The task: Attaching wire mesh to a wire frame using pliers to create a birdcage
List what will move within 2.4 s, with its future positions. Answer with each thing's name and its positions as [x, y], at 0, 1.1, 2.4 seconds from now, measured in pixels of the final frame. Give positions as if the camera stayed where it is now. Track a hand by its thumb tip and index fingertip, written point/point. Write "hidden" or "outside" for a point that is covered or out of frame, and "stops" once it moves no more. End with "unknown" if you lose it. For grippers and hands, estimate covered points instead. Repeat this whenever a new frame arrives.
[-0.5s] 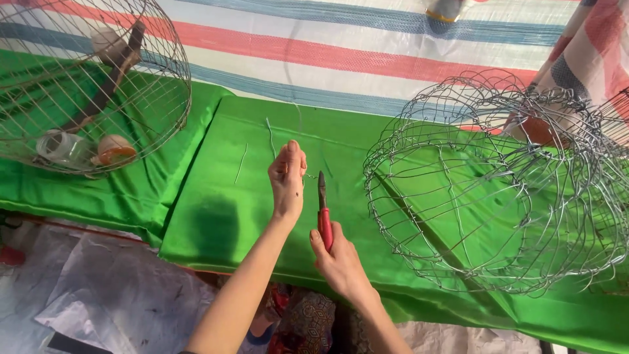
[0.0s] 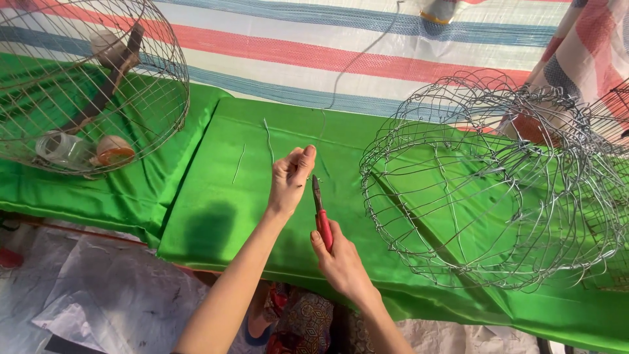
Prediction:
red-handled pliers: [321, 216] [311, 230] [309, 231]
long bent metal wire: [327, 106] [231, 120] [228, 108]
left hand: [311, 152]/[303, 178] [250, 153]/[268, 183] [253, 147]/[269, 183]
right hand: [312, 234]/[315, 232] [305, 249]/[295, 247] [308, 247]/[292, 239]

